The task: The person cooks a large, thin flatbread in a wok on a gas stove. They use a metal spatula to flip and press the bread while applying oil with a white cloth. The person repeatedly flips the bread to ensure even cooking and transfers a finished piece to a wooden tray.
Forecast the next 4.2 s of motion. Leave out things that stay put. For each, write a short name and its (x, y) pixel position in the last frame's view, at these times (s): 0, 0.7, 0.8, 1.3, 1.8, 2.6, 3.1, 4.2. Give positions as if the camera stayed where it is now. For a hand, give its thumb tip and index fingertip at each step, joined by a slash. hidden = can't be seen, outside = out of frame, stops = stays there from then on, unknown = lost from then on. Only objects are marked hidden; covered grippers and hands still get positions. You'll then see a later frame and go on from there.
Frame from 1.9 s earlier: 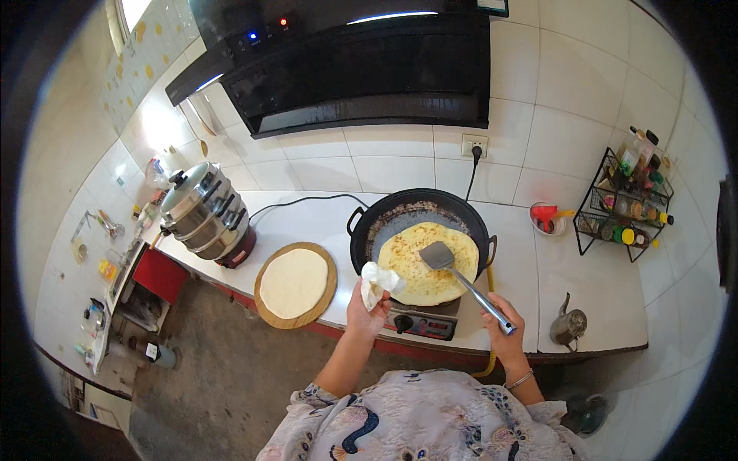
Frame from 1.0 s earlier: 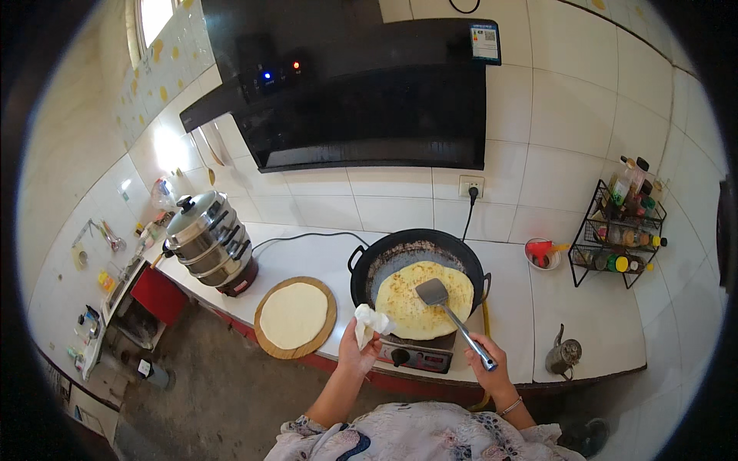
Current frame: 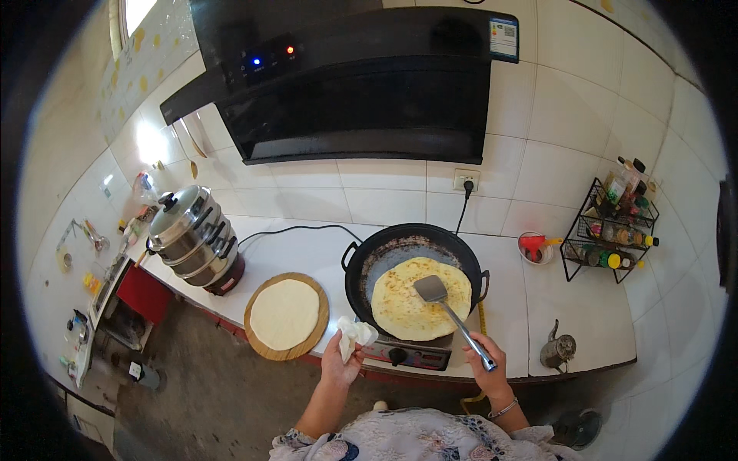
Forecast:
metal spatula: (453, 316) (431, 290) (436, 295) (457, 315) (456, 296) (473, 295) (480, 300) (492, 307)
white cloth: (354, 335) (329, 303) (338, 299) (403, 286) (400, 275) (408, 302) hidden (396, 301)
large browned flatbread: (421, 298) (421, 298) (421, 298) (425, 297) (419, 292) (414, 288) (414, 288) (416, 281)
left hand: (335, 328)/(347, 327) (320, 302)/(326, 299) (329, 297)/(334, 292) (395, 284)/(398, 281) (398, 284)/(397, 284) (407, 304)/(397, 304) (393, 301)/(393, 301) (393, 301)/(386, 302)
right hand: (469, 348)/(472, 333) (445, 320)/(448, 310) (451, 323)/(454, 314) (470, 347)/(473, 337) (466, 327)/(469, 316) (503, 315)/(497, 308) (511, 306)/(505, 307) (528, 308)/(521, 305)

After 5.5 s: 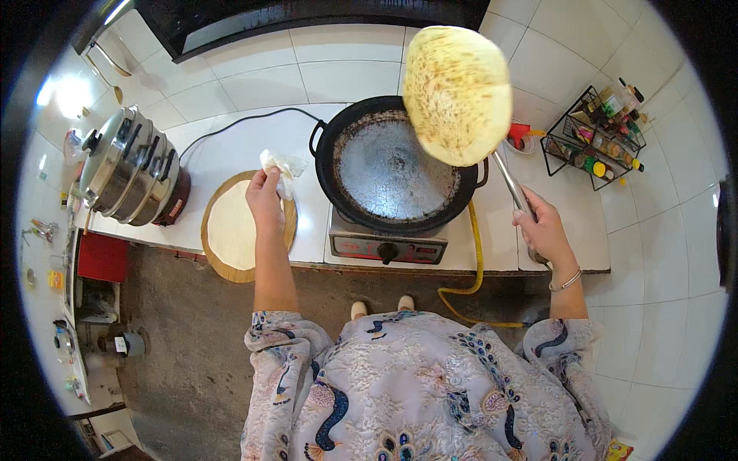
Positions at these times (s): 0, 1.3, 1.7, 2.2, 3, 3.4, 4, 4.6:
metal spatula: (503, 169) (442, 179) (430, 202) (457, 194) (483, 203) (476, 205) (486, 204) (471, 213)
white cloth: (281, 168) (303, 186) (310, 192) (363, 182) (371, 159) (361, 177) (370, 188) (328, 188)
large browned flatbread: (457, 96) (393, 169) (393, 169) (393, 169) (400, 168) stops
left hand: (275, 169)/(277, 166) (301, 185)/(300, 182) (308, 194)/(302, 185) (355, 188)/(350, 187) (366, 163)/(362, 153) (356, 180)/(352, 172) (365, 188)/(360, 188) (326, 188)/(321, 180)
right hand: (516, 214)/(513, 191) (492, 217)/(473, 187) (462, 226)/(457, 214) (484, 215)/(476, 204) (521, 228)/(511, 216) (519, 228)/(507, 216) (525, 226)/(516, 220) (509, 233)/(500, 225)

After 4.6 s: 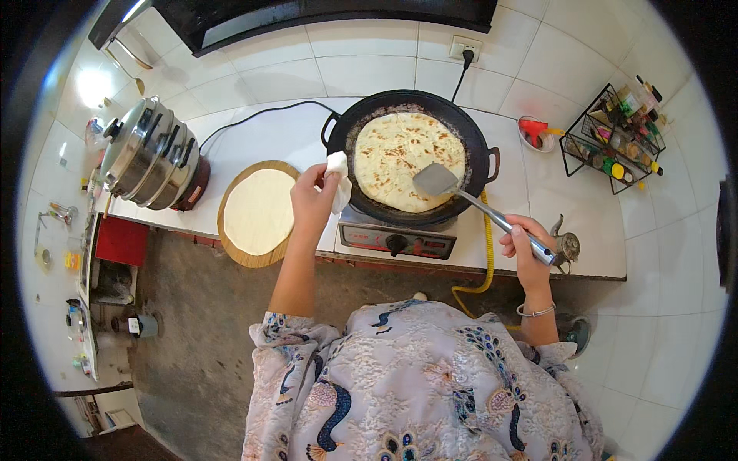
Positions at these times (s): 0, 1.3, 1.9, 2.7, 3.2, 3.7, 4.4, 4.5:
metal spatula: (477, 205) (482, 179) (476, 173) (490, 174) (481, 183) (488, 210) (478, 230) (477, 226)
white cloth: (338, 176) (392, 182) (374, 167) (383, 170) (390, 173) (391, 177) (298, 242) (293, 251)
left hand: (336, 176)/(332, 169) (388, 186)/(382, 184) (367, 171)/(364, 168) (376, 176)/(374, 175) (384, 172)/(378, 173) (382, 180)/(377, 178) (292, 239)/(293, 237) (288, 246)/(290, 244)
right hand: (515, 228)/(507, 219) (503, 200)/(500, 190) (506, 189)/(499, 183) (516, 192)/(510, 186) (512, 206)/(505, 198) (522, 233)/(515, 225) (515, 251)/(509, 244) (511, 244)/(505, 239)

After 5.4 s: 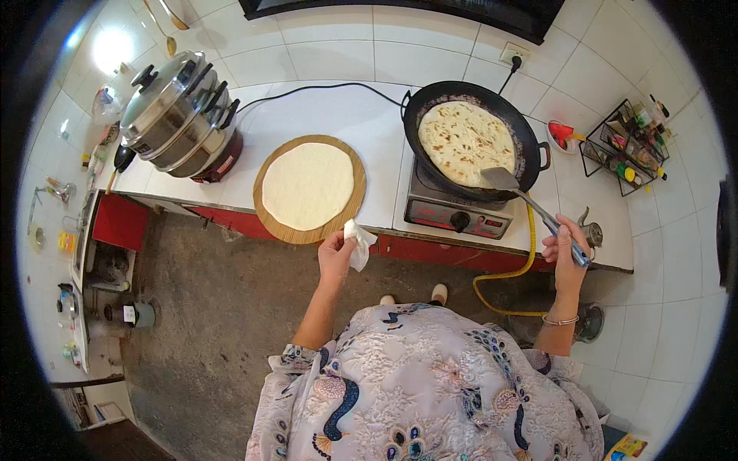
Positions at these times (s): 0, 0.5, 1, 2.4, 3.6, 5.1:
metal spatula: (533, 204) (512, 219) (564, 207) hidden (524, 319) (489, 183)
white cloth: (359, 242) (369, 244) (380, 242) (402, 221) (416, 300) (302, 259)
left hand: (353, 240)/(353, 237) (361, 236)/(358, 228) (372, 227)/(370, 217) (399, 228)/(396, 219) (408, 297)/(410, 296) (292, 259)/(297, 259)
right hand: (564, 228)/(560, 217) (533, 263)/(522, 249) (548, 269)/(554, 252) (543, 252)/(549, 242) (489, 371)/(502, 361) (490, 219)/(484, 222)

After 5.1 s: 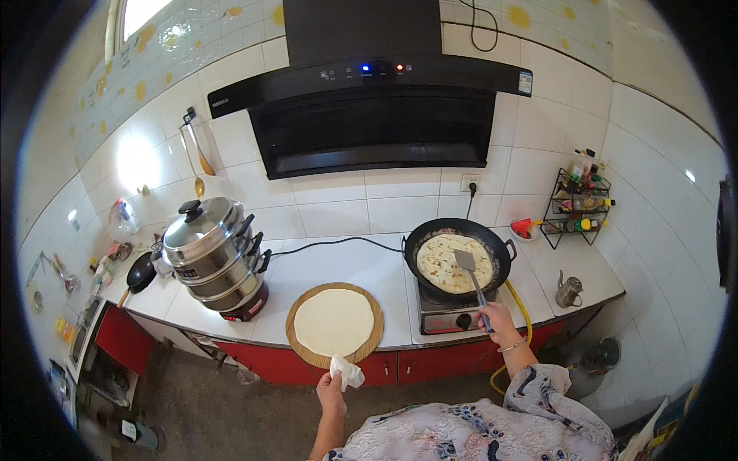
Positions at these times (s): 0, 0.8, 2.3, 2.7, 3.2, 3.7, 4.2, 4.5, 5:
metal spatula: (475, 284) (495, 261) (500, 266) (526, 256) (509, 242) (467, 244) (486, 266) (527, 258) (502, 236)
white cloth: (346, 371) (374, 361) (403, 365) (406, 368) (405, 372) (406, 376) (406, 374) (411, 368) (401, 378)
large browned flatbread: (454, 263) (455, 262) (465, 260) (468, 261) (458, 256) (453, 257) (466, 262) (469, 260) (460, 256)
left hand: (337, 372)/(341, 372) (366, 365)/(367, 363) (395, 366)/(396, 366) (397, 367)/(398, 368) (397, 373)/(398, 373) (397, 379)/(398, 379) (397, 376)/(399, 376) (404, 369)/(404, 369) (393, 379)/(395, 380)
right hand: (482, 308)/(479, 311) (502, 274)/(505, 259) (516, 259)/(513, 261) (541, 250)/(538, 253) (521, 233)/(520, 239) (477, 249)/(475, 250) (507, 263)/(502, 263) (546, 252)/(543, 255) (512, 237)/(509, 238)

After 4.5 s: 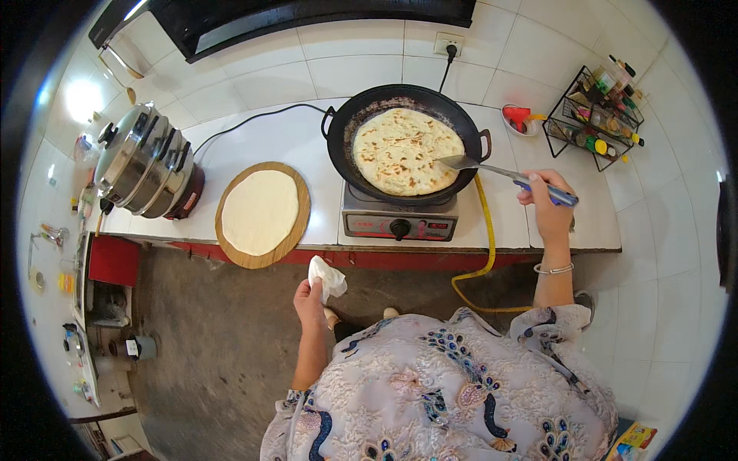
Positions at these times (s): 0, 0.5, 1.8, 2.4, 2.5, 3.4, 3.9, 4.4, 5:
metal spatula: (498, 172) (466, 126) (475, 139) (413, 153) (426, 163) (474, 159) (462, 183) (452, 197) (457, 192)
white cloth: (327, 278) (315, 289) (324, 281) (320, 290) (322, 292) (329, 284) (324, 278) (332, 273) (336, 270)
large browned flatbread: (408, 151) (401, 141) (398, 135) (402, 147) (408, 151) (407, 145) (397, 149) stops
left hand: (317, 279)/(320, 278) (305, 290)/(308, 289) (316, 284)/(318, 284) (311, 292)/(314, 291) (312, 293)/(315, 291) (320, 287)/(322, 286) (312, 277)/(320, 278) (328, 273)/(326, 270) (328, 266)/(329, 260)
right hand: (532, 175)/(526, 176) (481, 132)/(478, 132) (499, 144)/(495, 144) (440, 159)/(435, 156) (455, 167)/(450, 165) (503, 167)/(497, 165) (487, 218)/(484, 194) (503, 230)/(469, 213) (511, 217)/(481, 210)

